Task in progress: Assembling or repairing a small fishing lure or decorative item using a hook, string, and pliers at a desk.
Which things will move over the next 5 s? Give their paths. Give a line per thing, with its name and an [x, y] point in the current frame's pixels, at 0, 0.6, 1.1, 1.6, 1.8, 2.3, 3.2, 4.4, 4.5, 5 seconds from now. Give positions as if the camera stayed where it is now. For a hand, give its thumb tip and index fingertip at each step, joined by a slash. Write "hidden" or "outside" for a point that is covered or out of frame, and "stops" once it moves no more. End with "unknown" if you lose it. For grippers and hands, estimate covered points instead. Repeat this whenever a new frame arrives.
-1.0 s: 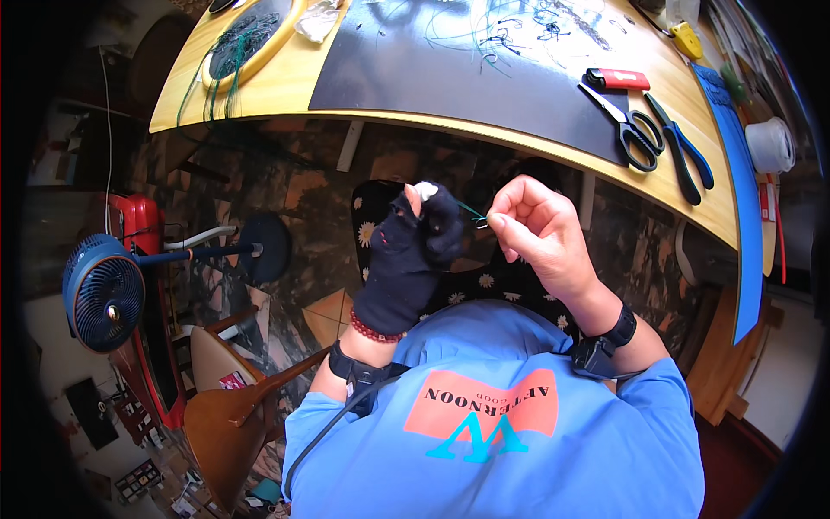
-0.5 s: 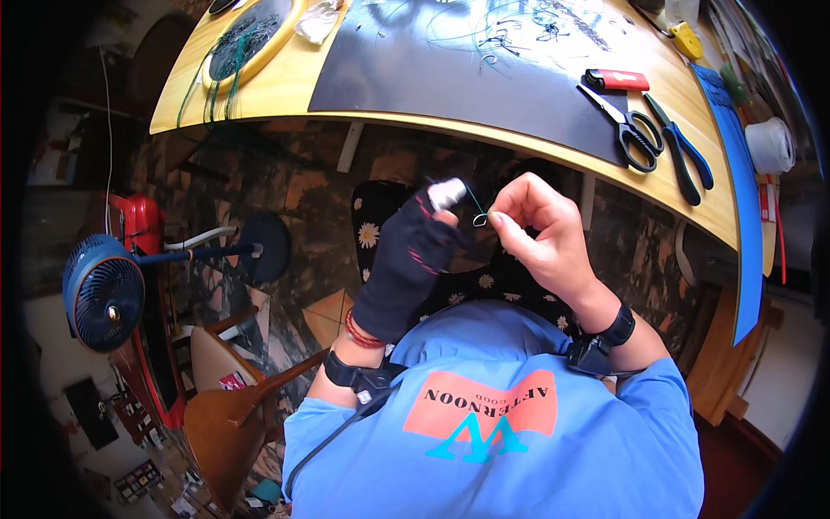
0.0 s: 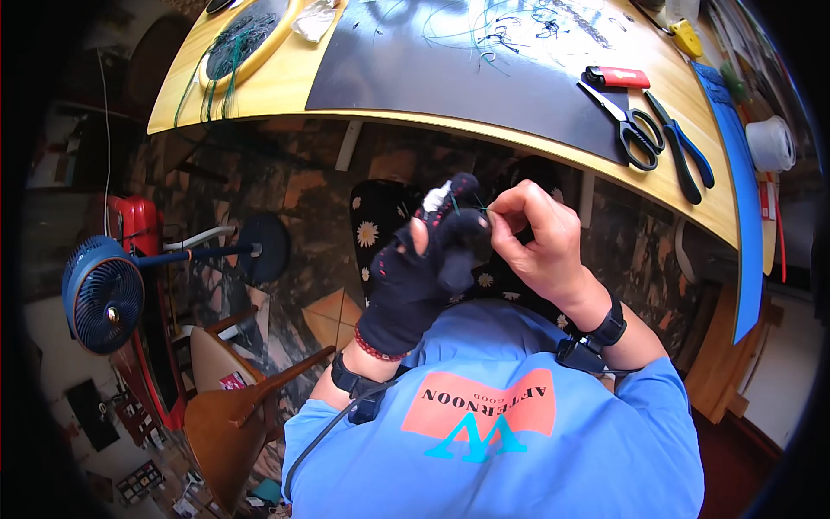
left hand: [463, 235]/[464, 186] [460, 239]/[461, 204] [431, 209]/[450, 210] [439, 214]/[460, 195] [437, 210]/[457, 214] [448, 222]/[452, 185] [439, 225]/[447, 191] [471, 233]/[461, 194] [473, 235]/[463, 196] [464, 221]/[447, 187]
right hand: [492, 213]/[502, 211] [491, 212]/[500, 211] [487, 222]/[493, 221] [489, 219]/[499, 218] [487, 220]/[497, 222] [489, 217]/[500, 217] [493, 222]/[500, 218] [500, 229]/[504, 222] [500, 229]/[504, 223] [492, 220]/[490, 213]

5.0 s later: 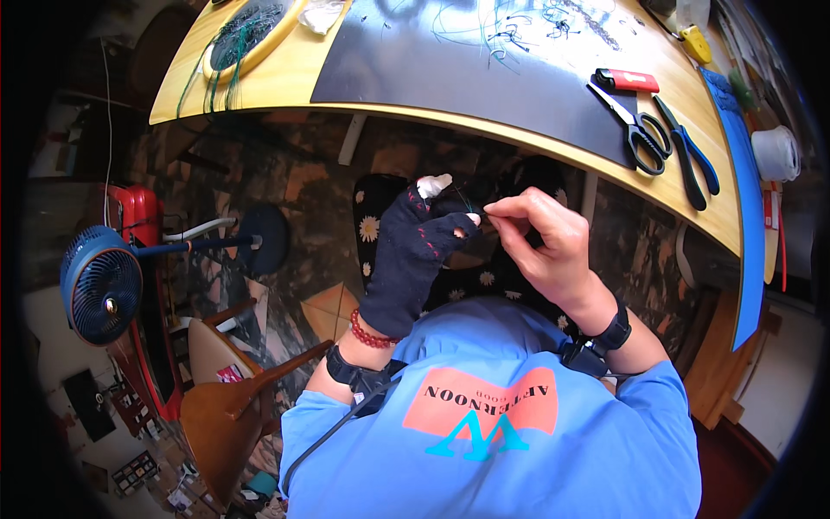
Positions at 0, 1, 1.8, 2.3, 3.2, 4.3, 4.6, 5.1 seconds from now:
small metal fishing hook: [476, 217] [478, 216] hidden hidden hidden hidden [486, 220] [493, 220]
green string: [464, 201] [465, 202] [509, 195] [517, 200] [471, 218] [481, 218] stops
left hand: [469, 220]/[453, 185] [469, 218]/[454, 189] [451, 222]/[441, 207] [455, 223]/[449, 216] [465, 218]/[456, 209] [475, 226]/[468, 209] [475, 229]/[475, 219] [462, 231]/[471, 235]
right hand: [497, 219]/[496, 213] [504, 223]/[495, 211] [560, 193]/[545, 194] [586, 189]/[572, 188] [491, 222]/[494, 220] [494, 222]/[500, 217] [500, 224]/[507, 219] [507, 222]/[514, 216]

